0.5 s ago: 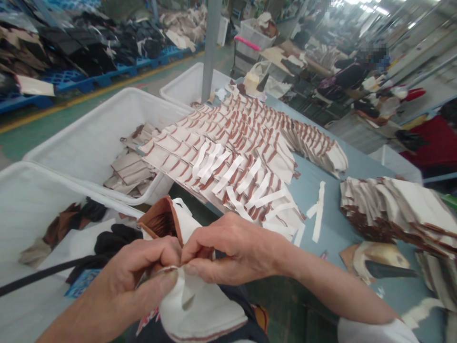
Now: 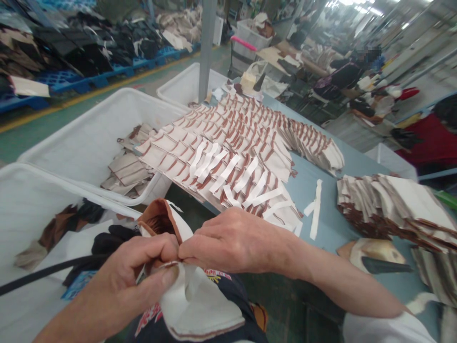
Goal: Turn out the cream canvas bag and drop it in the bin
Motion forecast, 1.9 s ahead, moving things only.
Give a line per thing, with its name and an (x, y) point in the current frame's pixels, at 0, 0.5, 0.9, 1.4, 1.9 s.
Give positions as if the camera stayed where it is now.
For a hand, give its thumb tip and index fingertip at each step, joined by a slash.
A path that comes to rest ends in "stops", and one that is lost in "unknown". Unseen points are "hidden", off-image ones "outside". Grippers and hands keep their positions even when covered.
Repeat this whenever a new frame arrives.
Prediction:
cream canvas bag with brown lining: (189, 279) (191, 275) (194, 267) (180, 270) (164, 284)
right hand: (188, 261)/(188, 261) (195, 250)/(194, 256) (194, 246)/(194, 233) (172, 261)/(166, 234) (144, 294)/(134, 252)

